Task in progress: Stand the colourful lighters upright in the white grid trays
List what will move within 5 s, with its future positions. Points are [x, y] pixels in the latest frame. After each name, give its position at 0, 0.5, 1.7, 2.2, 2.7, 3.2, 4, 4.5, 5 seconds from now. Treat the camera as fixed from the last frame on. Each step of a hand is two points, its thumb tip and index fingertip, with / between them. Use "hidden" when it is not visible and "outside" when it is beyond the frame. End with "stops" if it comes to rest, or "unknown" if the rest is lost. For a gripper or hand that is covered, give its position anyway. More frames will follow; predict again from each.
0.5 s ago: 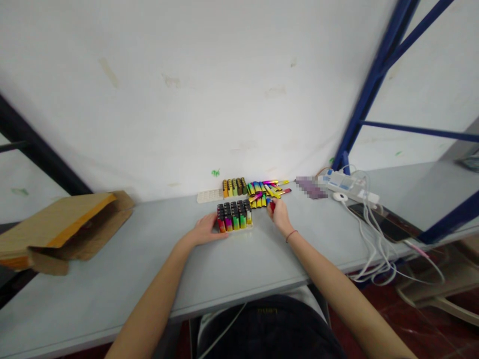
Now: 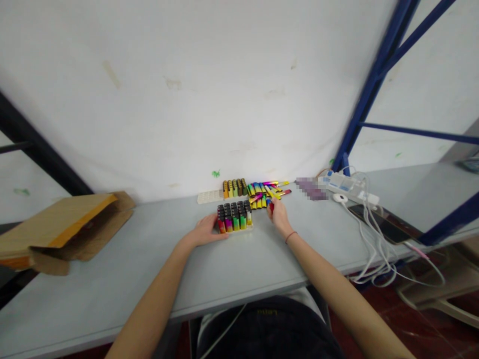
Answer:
white grid tray filled with lighters: [235, 217] [235, 218] [235, 219] [213, 222] [156, 227] [188, 202] [210, 191] stops
white grid tray: [210, 196] [210, 196] [210, 196] [210, 196] [209, 206] [233, 221] [236, 223] [234, 227] [238, 225]
red and yellow lighter: [271, 207] [267, 209] [250, 218] [229, 227] [176, 225] [201, 203] [220, 192] stops
left hand: [228, 236]/[225, 216] [228, 235]/[225, 216] [228, 236]/[222, 209] [204, 242]/[207, 219] [154, 244]/[153, 237] [187, 213]/[184, 208] [207, 203]/[205, 196] [213, 201]/[211, 194] [227, 242]/[226, 216]
right hand: [273, 196]/[270, 213] [267, 201]/[266, 210] [250, 223]/[257, 219] [243, 212]/[243, 214] [206, 223]/[208, 217] [235, 243]/[231, 229] [243, 240]/[236, 230] [244, 237]/[238, 236] [264, 208]/[264, 205]

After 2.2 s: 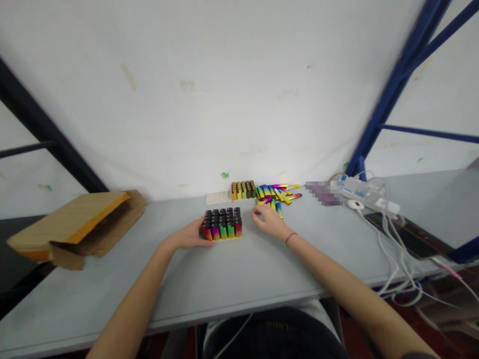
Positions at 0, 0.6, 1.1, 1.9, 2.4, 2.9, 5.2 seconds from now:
white grid tray filled with lighters: [222, 224] [167, 227] [198, 203] [219, 192] stops
white grid tray: [219, 197] [218, 208] [242, 224] [246, 226] [243, 230] [247, 228] [249, 226]
red and yellow lighter: [238, 229] [185, 225] [210, 204] [229, 194] stops
left hand: [213, 244]/[216, 220] [165, 243]/[163, 236] [196, 214]/[194, 208] [216, 204]/[214, 197] [223, 202]/[221, 196] [235, 245]/[235, 218] [243, 241]/[242, 218]
right hand: [253, 215]/[252, 217] [215, 225]/[217, 218] [245, 247]/[240, 233] [252, 244]/[245, 233] [253, 241]/[247, 239] [274, 211]/[274, 208] unknown

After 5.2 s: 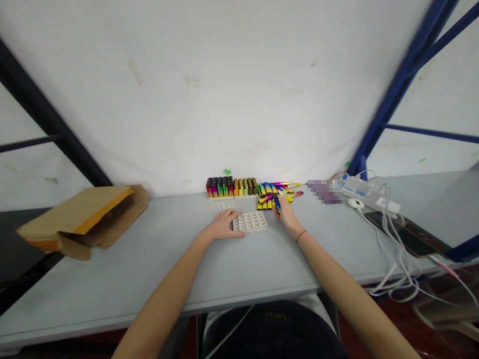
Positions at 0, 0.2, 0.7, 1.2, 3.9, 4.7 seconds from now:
red and yellow lighter: [297, 194] [297, 194] [297, 194] [296, 195] [283, 204] [263, 208]

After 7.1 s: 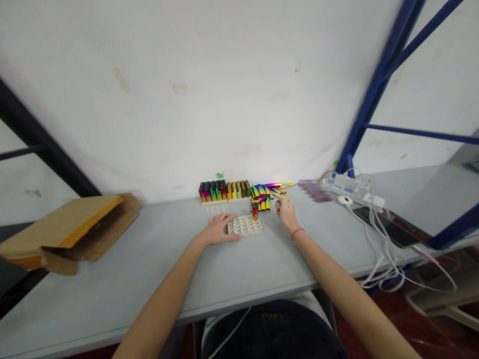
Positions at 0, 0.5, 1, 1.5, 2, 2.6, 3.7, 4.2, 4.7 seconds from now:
silver and yellow lighter: hidden hidden [275, 203] [260, 212] [257, 216] stops

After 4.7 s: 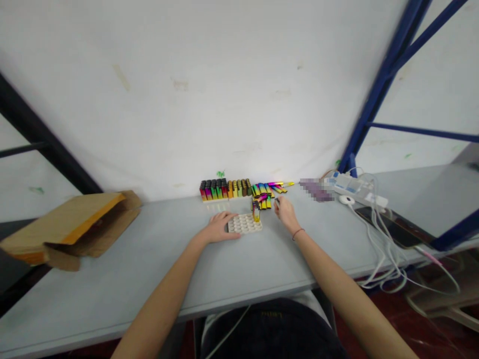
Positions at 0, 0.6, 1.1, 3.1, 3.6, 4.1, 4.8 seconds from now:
silver and yellow lighter: [282, 189] [282, 189] [282, 189] hidden hidden [284, 201] [263, 211]

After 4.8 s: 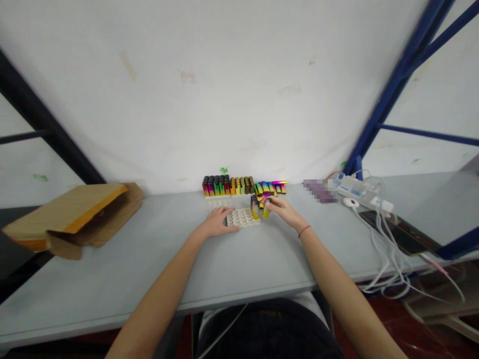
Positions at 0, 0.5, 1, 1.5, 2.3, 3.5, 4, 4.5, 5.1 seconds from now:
silver and yellow lighter: [266, 209] [259, 214] stops
magenta and yellow lighter: [279, 188] [279, 188] [279, 188] [276, 188] [288, 197] [288, 217] stops
blue and yellow lighter: hidden hidden [271, 188] [271, 188] [282, 194] [278, 207] stops
red and yellow lighter: hidden hidden hidden hidden hidden [285, 185] [283, 185] [283, 186] [287, 173]
right hand: [266, 204]/[263, 205] [262, 213]/[261, 207] [266, 202]/[265, 201] [277, 189]/[276, 182] [287, 200]/[287, 195] [282, 183]/[286, 185] [280, 183]/[287, 184] [281, 181]/[285, 185] [294, 172]/[293, 174]

